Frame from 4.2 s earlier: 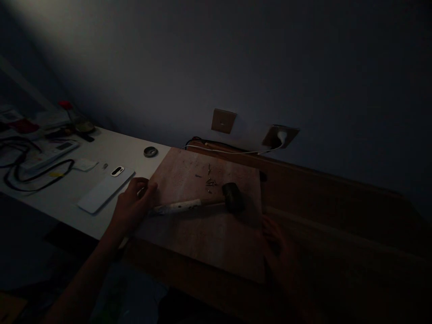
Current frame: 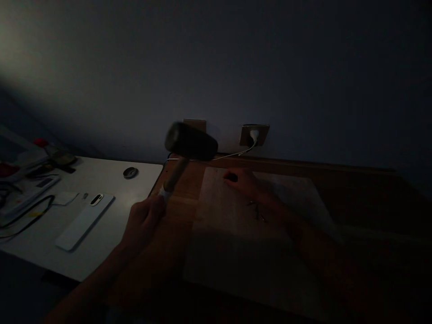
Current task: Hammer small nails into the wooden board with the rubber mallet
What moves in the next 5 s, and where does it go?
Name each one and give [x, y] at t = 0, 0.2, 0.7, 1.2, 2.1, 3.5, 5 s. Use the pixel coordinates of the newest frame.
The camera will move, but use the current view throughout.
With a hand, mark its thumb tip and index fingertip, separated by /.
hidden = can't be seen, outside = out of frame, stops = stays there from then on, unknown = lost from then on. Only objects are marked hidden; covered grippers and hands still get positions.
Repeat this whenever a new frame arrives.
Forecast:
black rubber mallet with white-wrapped handle: [173, 177] [170, 162] [201, 188] [201, 190] [205, 187] [211, 189] [208, 189]
small metal nail: hidden hidden hidden hidden hidden [251, 187] [240, 183]
left hand: [161, 196]/[160, 217] [160, 185]/[162, 209] [190, 198]/[182, 214] [190, 200]/[180, 214] [198, 202]/[192, 212] [202, 204]/[194, 212] [199, 204]/[191, 215]
right hand: [225, 181]/[222, 181] [225, 182]/[221, 182] [222, 183]/[222, 180] [251, 184]/[243, 179] [234, 183]/[228, 179] [260, 194]/[248, 191] [242, 185]/[233, 175]

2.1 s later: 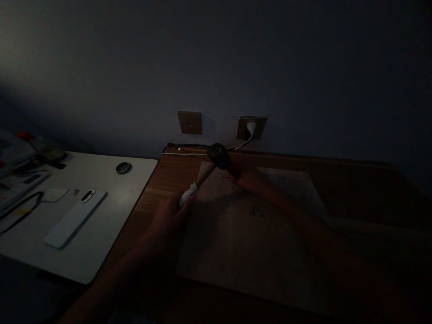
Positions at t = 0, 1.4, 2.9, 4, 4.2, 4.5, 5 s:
black rubber mallet with white-wrapped handle: [200, 181] [207, 183] [203, 183] [211, 183] [208, 183] [208, 182] [210, 186]
small metal nail: hidden [247, 181] [236, 176] [237, 176] [237, 176] hidden hidden
small metal nail: hidden hidden hidden [246, 184] [247, 178] [245, 174] [244, 178]
right hand: [230, 177]/[224, 173] [256, 187]/[245, 185] [238, 178]/[230, 169] [254, 191]/[249, 195] [250, 184]/[246, 183] [246, 178]/[243, 175] [244, 180]/[244, 180]

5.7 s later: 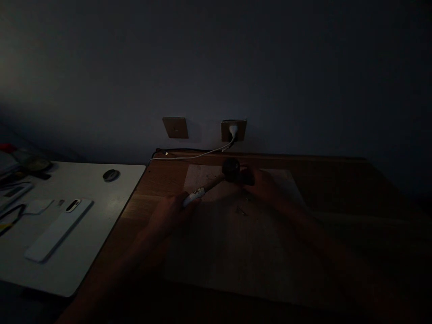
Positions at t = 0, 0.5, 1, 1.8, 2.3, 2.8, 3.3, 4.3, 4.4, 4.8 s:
black rubber mallet with white-wrapped handle: [208, 187] [207, 184] [204, 188] [213, 185] [217, 185] [217, 185] [214, 185] [216, 186] [215, 186] [227, 184]
small metal nail: hidden [243, 184] [238, 178] hidden hidden hidden [240, 179] stops
left hand: [196, 200]/[188, 209] [196, 200]/[187, 211] [193, 203]/[185, 213] [202, 201]/[193, 210] [204, 199]/[196, 207] [205, 199]/[197, 208] [206, 200]/[196, 210] [206, 202]/[196, 212] [206, 202]/[196, 212] [217, 196]/[205, 207]
right hand: [239, 183]/[236, 168] [248, 192]/[239, 185] [242, 182]/[234, 175] [240, 180]/[235, 169] [242, 183]/[237, 169] [243, 181]/[239, 167] [256, 193]/[245, 197] [251, 181]/[250, 181] [250, 182]/[249, 181] [249, 181]/[249, 171]

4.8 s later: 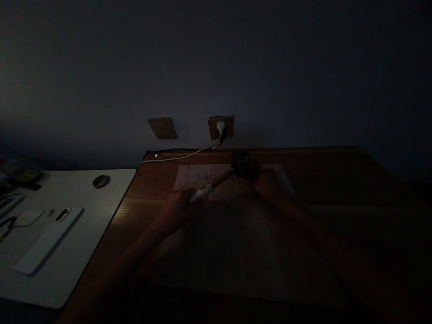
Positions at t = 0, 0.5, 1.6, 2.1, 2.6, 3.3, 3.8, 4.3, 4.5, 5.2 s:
black rubber mallet with white-wrapped handle: [216, 183] [218, 185] [218, 187] [209, 182] [208, 186] [213, 184] [214, 182] [226, 181] stops
left hand: [205, 196]/[195, 208] [205, 199]/[198, 207] [206, 200]/[199, 208] [198, 198]/[189, 209] [197, 201]/[188, 212] [203, 199]/[194, 210] [203, 198]/[193, 208] [212, 195]/[202, 204] [216, 193]/[204, 203] [216, 193]/[207, 203]
right hand: [241, 178]/[241, 168] [241, 181]/[241, 168] [239, 183]/[242, 168] [246, 188]/[240, 188] [238, 199]/[233, 203] [253, 177]/[250, 176] [252, 178]/[249, 176] [252, 177]/[250, 168] [252, 177]/[251, 167] [249, 180]/[252, 169]

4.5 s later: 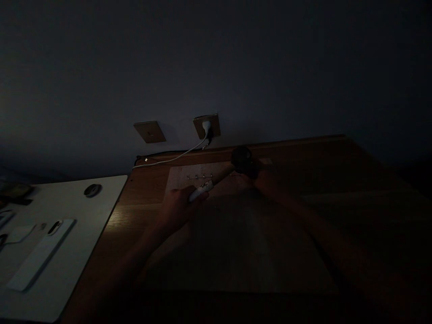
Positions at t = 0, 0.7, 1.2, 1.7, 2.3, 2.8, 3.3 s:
black rubber mallet with white-wrapped handle: [216, 180] [219, 180] [209, 179] [202, 181] [212, 184] [219, 184] [234, 180]
left hand: [205, 193]/[195, 204] [206, 193]/[198, 203] [199, 194]/[190, 205] [194, 197]/[186, 208] [201, 198]/[193, 208] [207, 198]/[198, 208] [220, 194]/[210, 204]
right hand: [242, 174]/[241, 164] [240, 177]/[242, 166] [240, 177]/[243, 173] [232, 207]/[226, 213] [255, 174]/[252, 172] [253, 173]/[252, 167] unknown

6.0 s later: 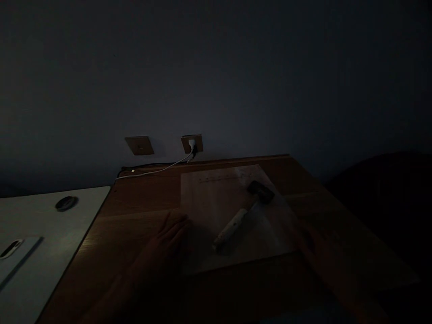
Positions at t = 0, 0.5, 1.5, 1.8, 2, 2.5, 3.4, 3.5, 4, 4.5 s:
square wooden board: [234, 212] [194, 221] [193, 221] [193, 221] [193, 221] [193, 221] [195, 221] [197, 221] [159, 232] [159, 232]
left hand: [186, 245]/[194, 226] [150, 213]/[155, 204] [170, 185]/[172, 186] [173, 185]/[179, 186] [174, 187]/[181, 188] [173, 185]/[178, 189] [144, 236]/[149, 217] [132, 249]/[137, 229] [88, 256]/[94, 240] [115, 267]/[123, 243]
right hand: [296, 231]/[294, 223] [232, 184]/[230, 183] [203, 182]/[199, 184] [196, 180]/[192, 182] [193, 183]/[188, 185] [188, 182]/[182, 186] [237, 202]/[236, 194] [241, 212]/[241, 203] [208, 229]/[207, 213] [203, 242]/[196, 234]

